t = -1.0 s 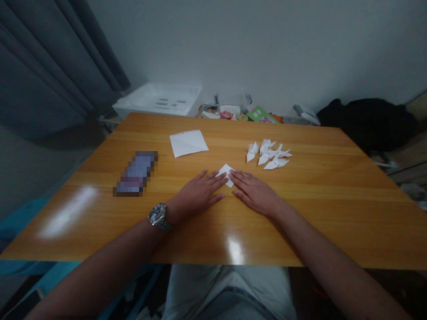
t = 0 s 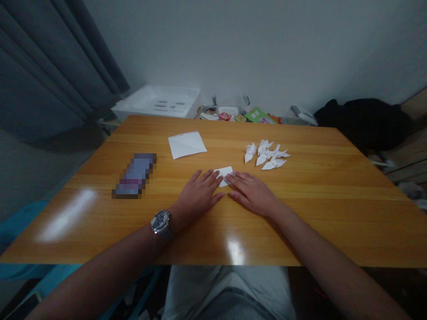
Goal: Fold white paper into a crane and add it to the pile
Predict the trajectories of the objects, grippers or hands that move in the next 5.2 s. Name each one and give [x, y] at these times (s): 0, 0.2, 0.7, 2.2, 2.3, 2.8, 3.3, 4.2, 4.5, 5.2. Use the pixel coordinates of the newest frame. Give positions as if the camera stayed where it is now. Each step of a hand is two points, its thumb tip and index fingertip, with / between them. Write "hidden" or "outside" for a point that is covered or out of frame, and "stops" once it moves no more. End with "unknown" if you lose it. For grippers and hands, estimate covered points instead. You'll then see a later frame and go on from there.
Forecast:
left hand: [224, 194]/[224, 178] [223, 192]/[222, 179] [221, 195]/[224, 180] [223, 199]/[227, 182] [222, 199]/[227, 182] [222, 202]/[230, 186] [225, 199]/[227, 182] [221, 191]/[224, 183] [221, 190]/[224, 185] [223, 184]/[223, 173]
right hand: [230, 195]/[225, 180] [231, 196]/[224, 183] [233, 191]/[226, 177] [234, 190]/[226, 178] [233, 191]/[226, 180] [234, 190]/[227, 180] [233, 191]/[227, 180] [234, 190]/[229, 188] [233, 188]/[230, 189] [236, 180]/[234, 178]

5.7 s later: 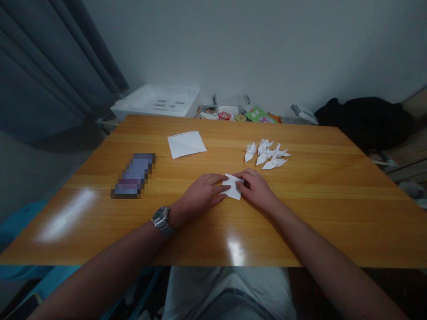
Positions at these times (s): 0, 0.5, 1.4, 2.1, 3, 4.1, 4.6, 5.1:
left hand: [225, 195]/[231, 189] [225, 194]/[225, 183] [226, 195]/[227, 186] [229, 207]/[235, 197] [230, 204]/[237, 194] [230, 207]/[237, 195] stops

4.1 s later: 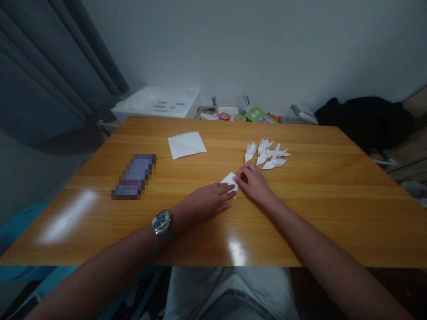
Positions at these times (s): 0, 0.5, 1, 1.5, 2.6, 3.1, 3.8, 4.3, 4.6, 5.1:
left hand: [231, 207]/[238, 196] [231, 209]/[239, 196] [231, 208]/[237, 194] [233, 207]/[237, 193] [230, 212]/[238, 198] [233, 211]/[241, 193] [223, 193]/[228, 189] [227, 191]/[224, 190] [227, 199]/[225, 193] [226, 189]/[223, 190]
right hand: [236, 177]/[238, 179] [235, 176]/[238, 179] [236, 176]/[238, 179] [236, 176]/[238, 179] [240, 174]/[240, 175] [238, 182]/[235, 177] [236, 188]/[229, 182] [230, 198]/[225, 189] [232, 196]/[225, 189] [233, 192]/[229, 190]

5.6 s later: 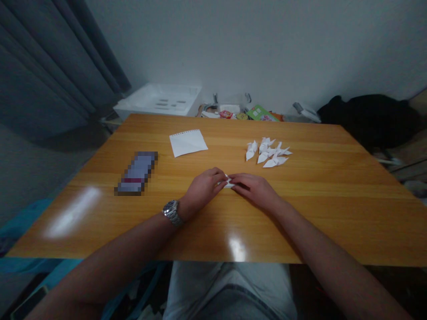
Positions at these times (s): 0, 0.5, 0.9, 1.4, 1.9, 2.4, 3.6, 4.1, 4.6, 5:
left hand: [227, 183]/[228, 181] [227, 192]/[233, 181] [227, 196]/[231, 184] stops
right hand: [234, 187]/[228, 183] [237, 182]/[231, 179] [240, 184]/[231, 179] [240, 186]/[232, 181] [245, 177]/[237, 173] [244, 183]/[235, 176] [242, 184]/[235, 177] [245, 181]/[237, 170] [236, 195]/[229, 176] [234, 197]/[228, 177]

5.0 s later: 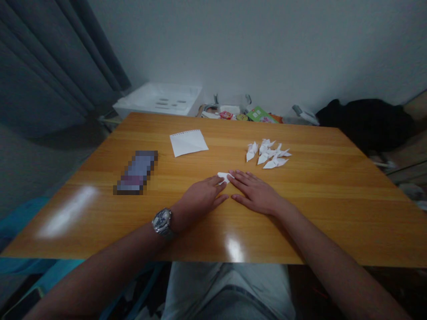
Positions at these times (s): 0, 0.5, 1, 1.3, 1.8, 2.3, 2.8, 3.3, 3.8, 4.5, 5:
left hand: [227, 197]/[228, 185] [227, 196]/[227, 184] [225, 196]/[227, 183] [226, 197]/[228, 180] [223, 190]/[223, 177] [226, 195]/[228, 179] [225, 195]/[231, 181] [227, 198]/[233, 183] [228, 198]/[234, 185] [223, 185]/[222, 174] [221, 187]/[221, 173]
right hand: [233, 198]/[228, 177] [235, 195]/[230, 175] [237, 188]/[235, 169] [234, 194]/[229, 177] [233, 203]/[228, 183] [235, 197]/[226, 183] [237, 187]/[229, 180] [239, 177]/[234, 172] [234, 176]/[232, 173] [228, 182]/[227, 175] [227, 183]/[225, 176]

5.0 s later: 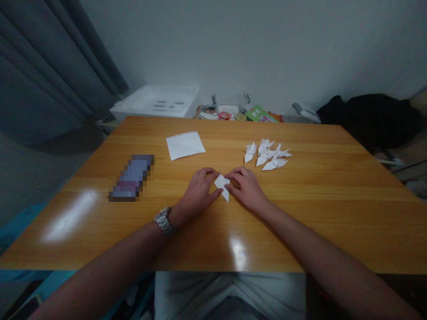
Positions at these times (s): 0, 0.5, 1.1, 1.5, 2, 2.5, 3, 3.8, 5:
left hand: [221, 189]/[220, 175] [220, 189]/[221, 175] [224, 182]/[222, 177] [225, 183]/[222, 180] [225, 182]/[220, 182] [223, 181]/[221, 178] [221, 181]/[223, 181] [224, 181]/[222, 177] [224, 182]/[223, 184]
right hand: [226, 185]/[224, 178] [226, 186]/[226, 178] [227, 182]/[229, 176] [229, 181]/[229, 181] [228, 182]/[229, 182] [231, 181]/[231, 179] [230, 181]/[231, 180] [229, 180]/[229, 182] [232, 182]/[231, 186]

